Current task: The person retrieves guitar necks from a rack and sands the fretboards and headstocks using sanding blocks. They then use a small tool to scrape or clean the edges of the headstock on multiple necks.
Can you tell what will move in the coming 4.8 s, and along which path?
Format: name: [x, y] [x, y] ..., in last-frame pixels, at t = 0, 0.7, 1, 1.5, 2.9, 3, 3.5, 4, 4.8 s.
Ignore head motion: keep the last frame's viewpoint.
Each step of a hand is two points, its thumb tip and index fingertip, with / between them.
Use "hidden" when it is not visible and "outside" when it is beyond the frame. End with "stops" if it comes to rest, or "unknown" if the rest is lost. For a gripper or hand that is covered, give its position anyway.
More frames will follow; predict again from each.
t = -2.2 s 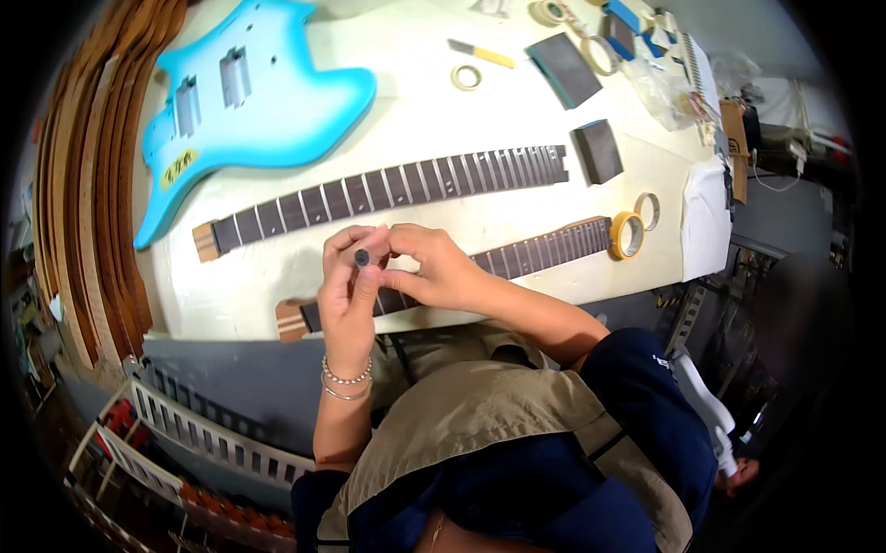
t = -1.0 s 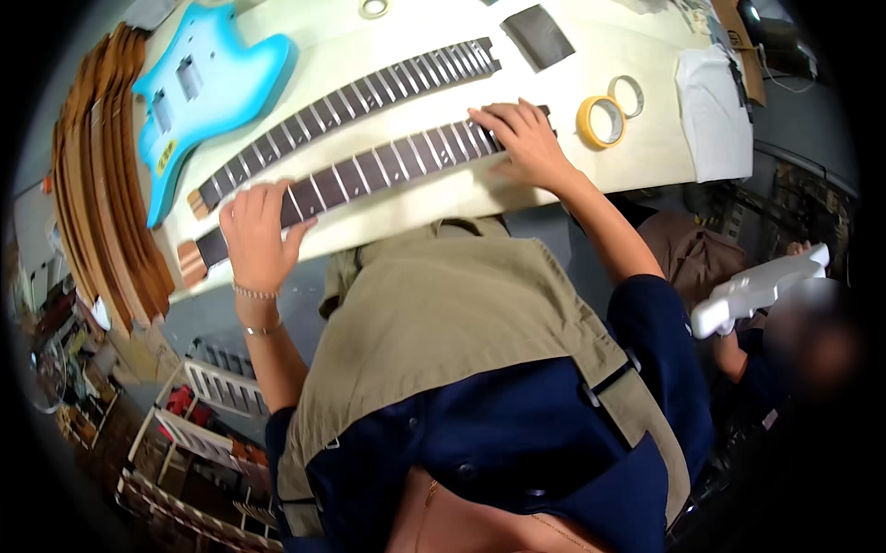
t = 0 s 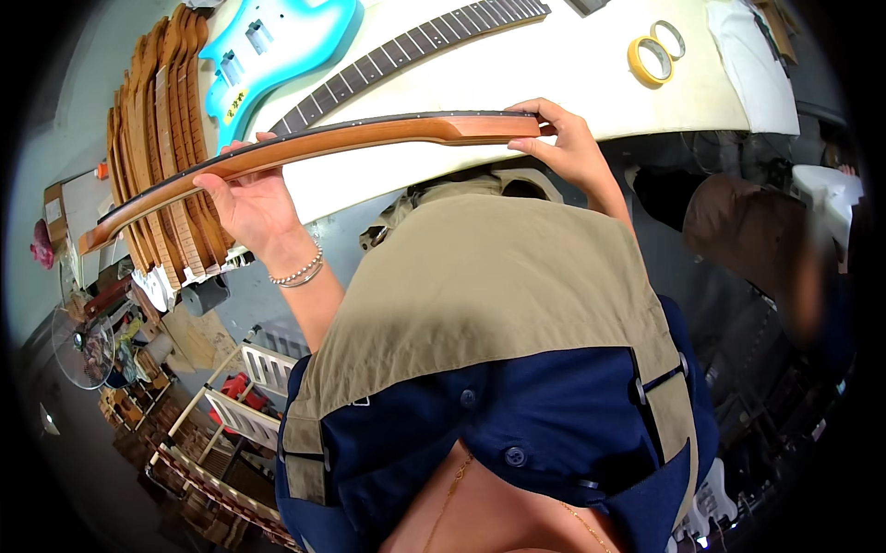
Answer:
wooden guitar neck with dark fretboard: [332, 138] [306, 125] [291, 117] [287, 113] [305, 126] [298, 117] [310, 114] [336, 110] [437, 151]
left hand: [196, 185]/[212, 162] [244, 156]/[258, 127] [270, 131]/[272, 116] [284, 123]/[278, 108] [157, 180]/[177, 148] [173, 166]/[196, 130] [239, 142]/[259, 108] [168, 183]/[183, 116] [336, 152]/[334, 153]
right hand: [513, 144]/[511, 112] [524, 143]/[529, 117] [517, 129]/[520, 106] [515, 128]/[516, 102] [520, 85]/[498, 116] [529, 88]/[502, 116] [547, 102]/[518, 116] [570, 102]/[532, 104] [600, 108]/[599, 114]

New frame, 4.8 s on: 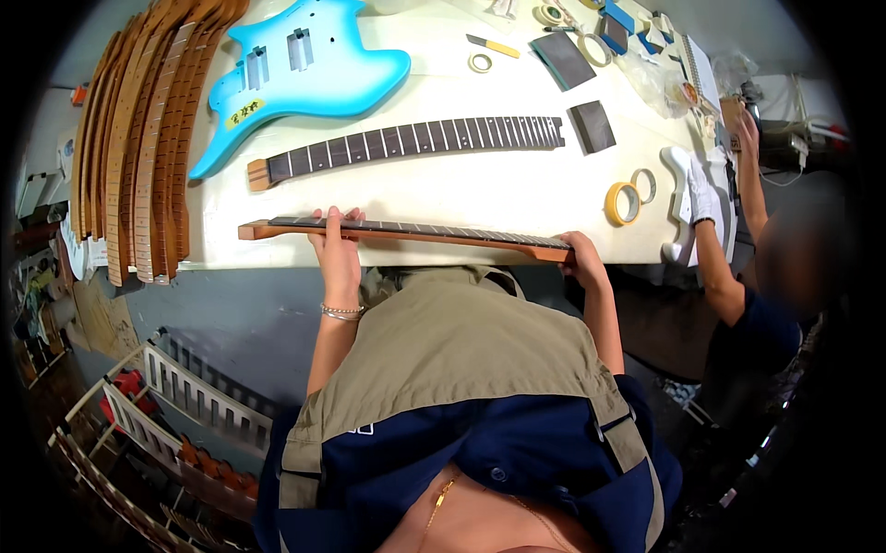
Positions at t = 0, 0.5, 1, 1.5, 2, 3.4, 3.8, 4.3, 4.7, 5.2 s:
wooden guitar neck with dark fretboard: [413, 234] [412, 229] [403, 218] [392, 211] stops
scraper blade with yellow handle: [493, 46] [483, 44] [437, 35] [290, 196] stops
left hand: [329, 211]/[322, 208] [371, 199]/[357, 221] [384, 195]/[362, 220] stops
right hand: [566, 235]/[562, 239] [500, 52]/[495, 41] [467, 36]/[461, 30] [343, 176]/[318, 178] [337, 185]/[316, 184] [340, 186]/[318, 185] [340, 184]/[316, 185] [341, 187]/[319, 185] [340, 186]/[319, 187] [336, 184]/[311, 185]

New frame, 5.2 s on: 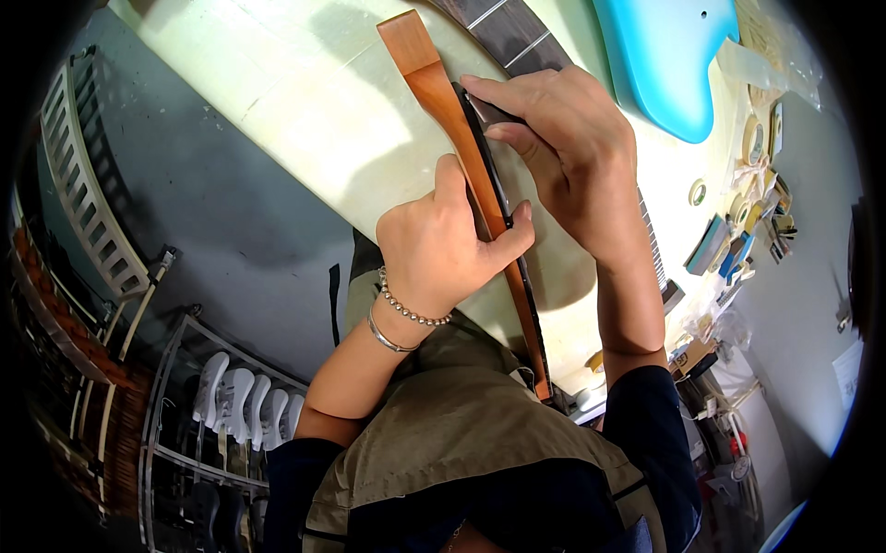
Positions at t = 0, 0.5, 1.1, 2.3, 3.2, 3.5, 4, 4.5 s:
wooden guitar neck with dark fretboard: [491, 206] [492, 207] [489, 207] [508, 267] stops
scraper blade with yellow handle: [501, 116] [498, 114] [496, 111] hidden [557, 255] [529, 262] [517, 269] [522, 285]
black-capped marker pen: hidden hidden hidden hidden [492, 260] [486, 266] [492, 275] [498, 291]
left hand: [524, 211]/[467, 191] [522, 210]/[465, 192] [521, 209]/[463, 186] [427, 174]/[395, 182] [538, 264]/[532, 225] [531, 276]/[522, 222] [528, 281]/[538, 217] [533, 301]/[552, 226]
right hand: [506, 128]/[485, 87] [514, 123]/[483, 82] [514, 115]/[483, 79] [723, 217]/[724, 211] [586, 249]/[549, 262] [537, 259]/[530, 249] [527, 264]/[521, 251] [531, 269]/[502, 283]

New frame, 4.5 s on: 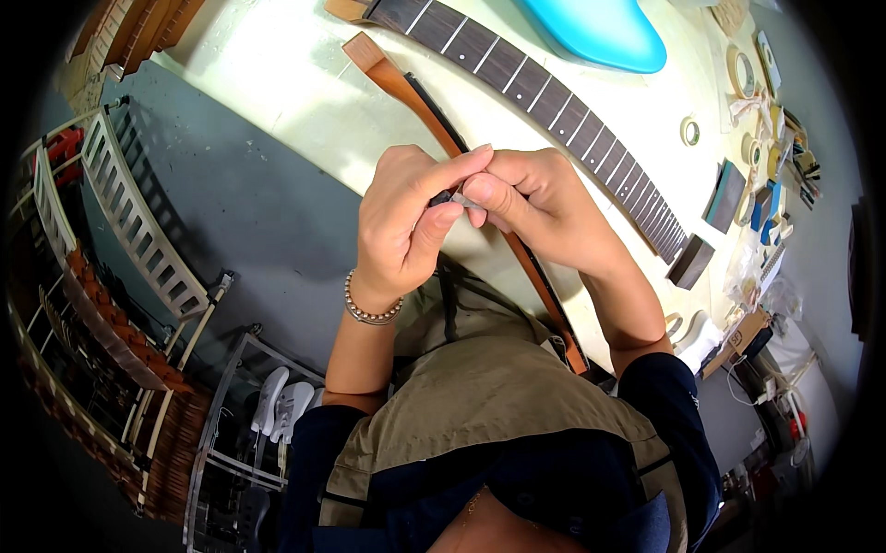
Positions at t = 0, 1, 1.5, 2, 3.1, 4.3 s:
wooden guitar neck with dark fretboard: [503, 228] [478, 176] stops
scraper blade with yellow handle: [469, 202] [450, 82] [448, 89] [450, 88] [452, 93] [444, 94]
black-capped marker pen: [439, 200] [336, 102] stops
left hand: [466, 202]/[477, 147] [369, 62]/[350, 34] stops
right hand: [464, 181]/[459, 208] [450, 95]/[431, 71] [457, 101]/[433, 73] [463, 97]/[432, 73] [457, 106]/[438, 80] [463, 102]/[437, 75]

